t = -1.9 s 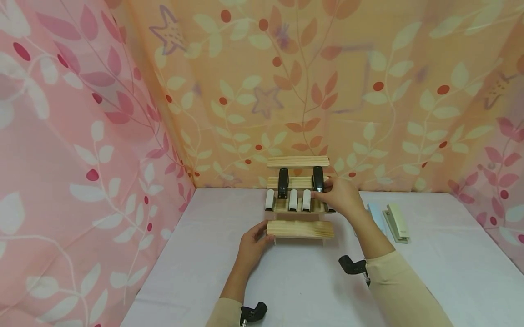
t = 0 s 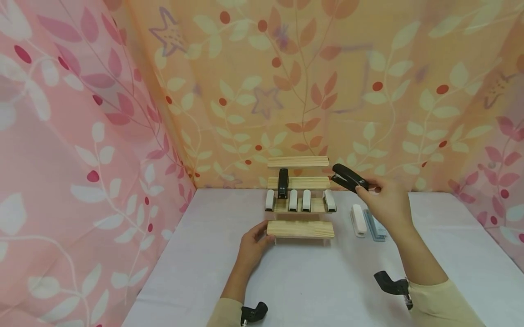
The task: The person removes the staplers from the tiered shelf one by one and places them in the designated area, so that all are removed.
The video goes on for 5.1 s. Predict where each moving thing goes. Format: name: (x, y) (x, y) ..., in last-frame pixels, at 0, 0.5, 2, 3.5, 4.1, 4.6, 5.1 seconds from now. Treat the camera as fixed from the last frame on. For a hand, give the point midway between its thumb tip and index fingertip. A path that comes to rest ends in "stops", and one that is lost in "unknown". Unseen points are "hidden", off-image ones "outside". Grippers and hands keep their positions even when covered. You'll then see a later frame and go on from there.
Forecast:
black stapler: (350, 178) (379, 187) (427, 207) (420, 221) (418, 222) stops
right hand: (361, 184) (393, 195) (442, 216) (431, 232) (428, 238) (432, 228) (411, 215)

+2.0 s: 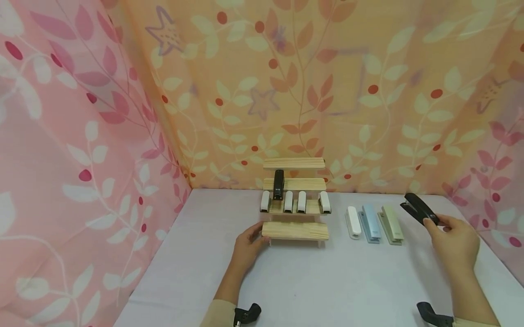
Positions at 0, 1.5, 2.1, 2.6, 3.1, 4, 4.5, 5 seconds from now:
black stapler: (420, 209) (413, 223) (411, 224) stops
right hand: (435, 219) (424, 234) (421, 240) (425, 230) (404, 217) (324, 196) (292, 194) (277, 193)

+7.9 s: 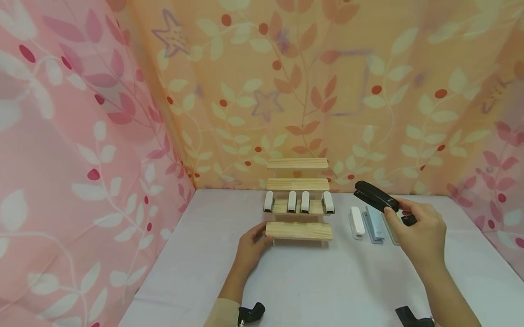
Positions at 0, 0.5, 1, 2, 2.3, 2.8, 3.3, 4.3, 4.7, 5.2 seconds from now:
black stapler: (377, 197) (409, 195) (435, 200) (447, 223) (447, 226) (444, 227) (441, 227) stops
right hand: (393, 207) (424, 203) (452, 208) (462, 231) (461, 233) (459, 237) (453, 240) (449, 244) (454, 231) (413, 209)

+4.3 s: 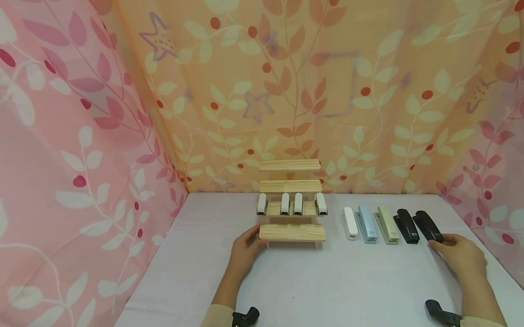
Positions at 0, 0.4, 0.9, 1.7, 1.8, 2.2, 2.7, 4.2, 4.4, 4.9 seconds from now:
small white stapler: (320, 203) (320, 203) (320, 203) (320, 203) (320, 203) (320, 203) (321, 203) (331, 199) (338, 201) (355, 216)
right hand: (440, 241) (443, 228) (403, 208) (338, 205) (334, 206) (325, 209) (321, 211) (332, 208) (340, 210) (357, 224)

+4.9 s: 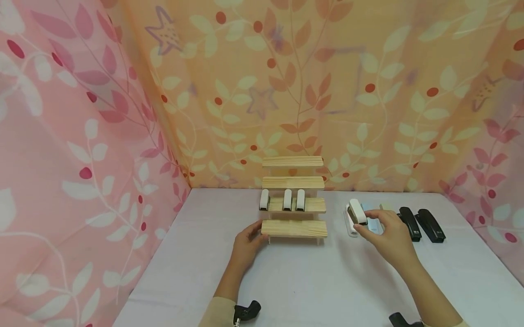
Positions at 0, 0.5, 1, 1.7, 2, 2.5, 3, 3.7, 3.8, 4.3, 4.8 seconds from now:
small white stapler: (357, 213) (361, 224) (361, 233) (360, 242) (361, 244) (360, 247) stops
right hand: (360, 221) (364, 234) (363, 243) (362, 252) (362, 254) (362, 258) (363, 254) (332, 210) (327, 209) (308, 208) (300, 206)

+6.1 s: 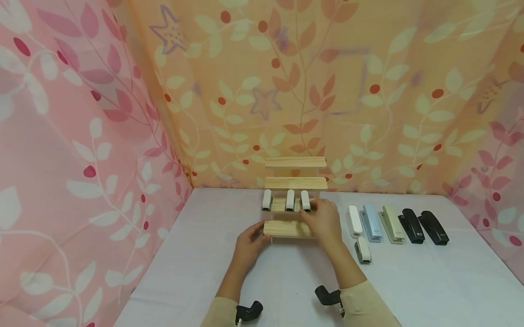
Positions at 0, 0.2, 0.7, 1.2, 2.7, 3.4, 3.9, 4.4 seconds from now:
small white stapler: (305, 201) (307, 201) (311, 201) (322, 198) (391, 220) (390, 234) (387, 242) (383, 247)
right hand: (304, 208) (307, 208) (314, 207) (326, 205) (398, 228) (398, 241) (395, 248) (391, 252)

